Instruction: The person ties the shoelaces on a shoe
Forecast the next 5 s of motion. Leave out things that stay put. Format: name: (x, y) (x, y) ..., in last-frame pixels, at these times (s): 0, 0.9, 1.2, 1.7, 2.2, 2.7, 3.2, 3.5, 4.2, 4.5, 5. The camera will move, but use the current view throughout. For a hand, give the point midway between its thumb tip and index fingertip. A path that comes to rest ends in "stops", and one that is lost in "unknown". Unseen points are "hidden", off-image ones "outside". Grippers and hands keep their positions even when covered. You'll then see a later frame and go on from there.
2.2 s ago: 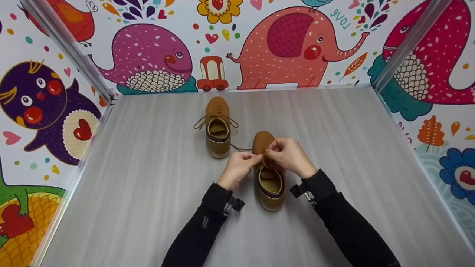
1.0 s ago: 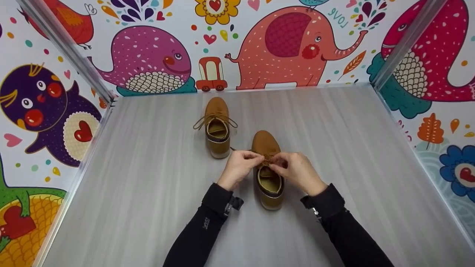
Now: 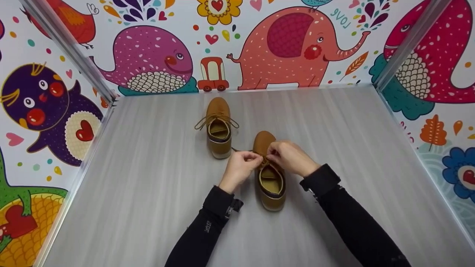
left hand: (262, 162) (265, 167) (267, 171) (263, 156) (265, 162) (262, 163) (253, 167) (257, 164) (245, 164) (245, 163) (249, 161)
right hand: (268, 160) (272, 160) (274, 160) (272, 162) (269, 162) (270, 171) (285, 168) (280, 166) (291, 170) (289, 170) (285, 171)

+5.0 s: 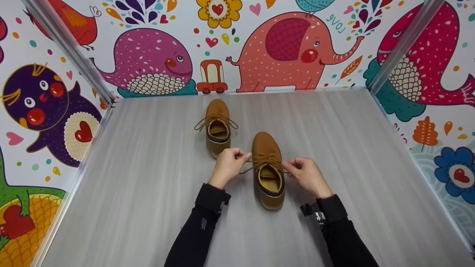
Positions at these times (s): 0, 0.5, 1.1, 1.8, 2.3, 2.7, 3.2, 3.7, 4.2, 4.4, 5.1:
left hand: (249, 160) (238, 165) (242, 165) (238, 167) (243, 163) (235, 165) (232, 167) (229, 165) (231, 163) (236, 166) (254, 179)
right hand: (283, 170) (288, 173) (288, 175) (292, 172) (291, 171) (293, 175) (295, 175) (296, 171) (296, 168) (294, 167) (290, 180)

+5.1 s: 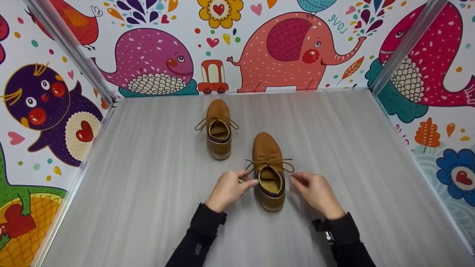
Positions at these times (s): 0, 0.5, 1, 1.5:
tan lace-up shoe: (269, 171) (269, 170) (271, 149) (271, 132)
left hand: (254, 180) (264, 183) (266, 159) (270, 145)
right hand: (291, 181) (280, 195) (278, 171) (279, 155)

